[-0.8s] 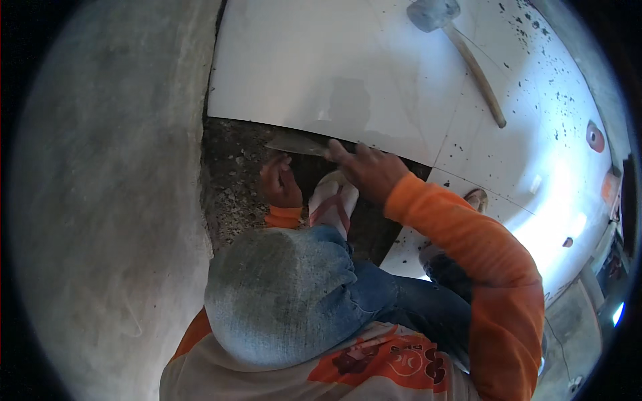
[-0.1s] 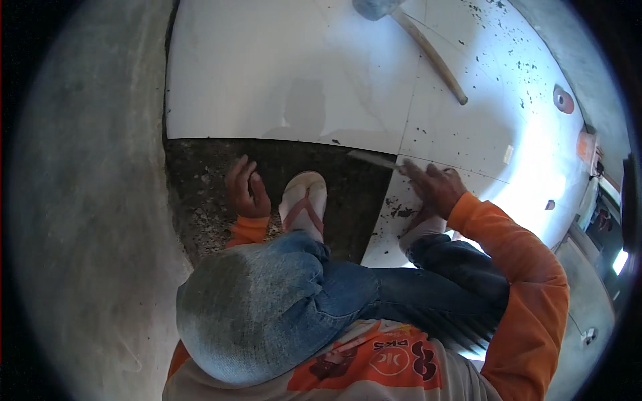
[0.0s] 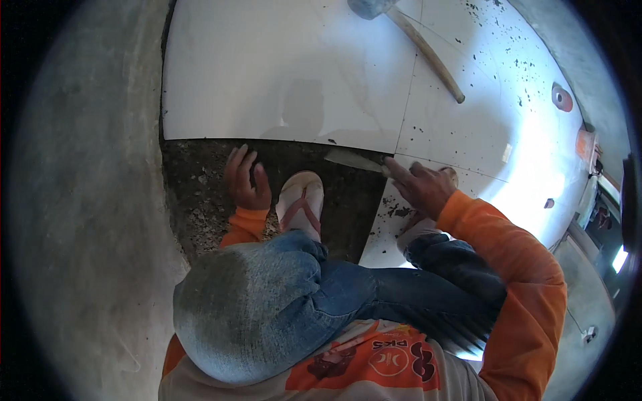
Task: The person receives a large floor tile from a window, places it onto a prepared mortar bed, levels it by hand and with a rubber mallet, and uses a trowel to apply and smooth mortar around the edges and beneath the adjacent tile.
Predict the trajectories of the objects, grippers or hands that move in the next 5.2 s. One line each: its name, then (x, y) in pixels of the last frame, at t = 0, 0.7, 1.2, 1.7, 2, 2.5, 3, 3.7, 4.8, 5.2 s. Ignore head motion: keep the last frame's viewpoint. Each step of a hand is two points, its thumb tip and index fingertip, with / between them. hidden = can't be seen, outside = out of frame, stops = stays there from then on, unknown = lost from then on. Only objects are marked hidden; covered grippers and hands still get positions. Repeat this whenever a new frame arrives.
pointed metal trowel: (367, 164) (381, 166) (394, 166) (379, 165) (364, 168) (317, 153) (281, 150) (242, 146) (199, 154) (213, 172)
left hand: (258, 164)/(254, 153) (296, 164)/(284, 143) (304, 177)/(300, 155) (315, 185)/(316, 163) (309, 193)/(310, 177) (302, 198)/(304, 189) (306, 200)/(304, 192) (255, 193)/(237, 187) (199, 166)/(178, 166) (213, 183)/(198, 177)
right hand: (401, 184)/(393, 160) (408, 191)/(404, 163) (421, 193)/(418, 168) (410, 195)/(406, 169) (399, 193)/(393, 166) (350, 172)/(340, 148) (312, 167)/(301, 142) (273, 166)/(266, 142) (224, 171)/(218, 152) (241, 178)/(229, 158)

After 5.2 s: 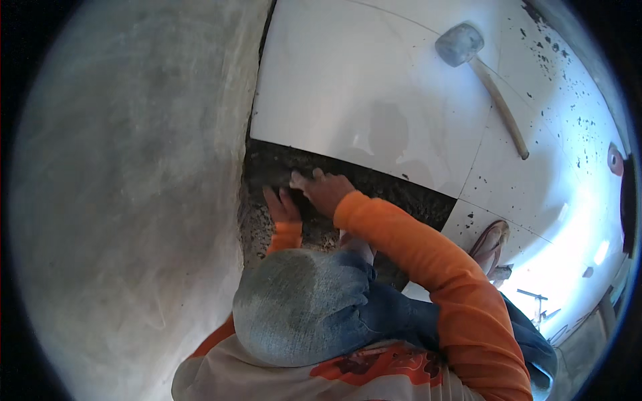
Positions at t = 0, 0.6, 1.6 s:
pointed metal trowel: (286, 180) (440, 236) (293, 14)
left hand: (282, 190)/(268, 180) (285, 185)/(294, 182) (381, 237)/(390, 238)
right hand: (311, 191)/(302, 171) (470, 241)/(470, 223) (281, 48)/(288, 48)

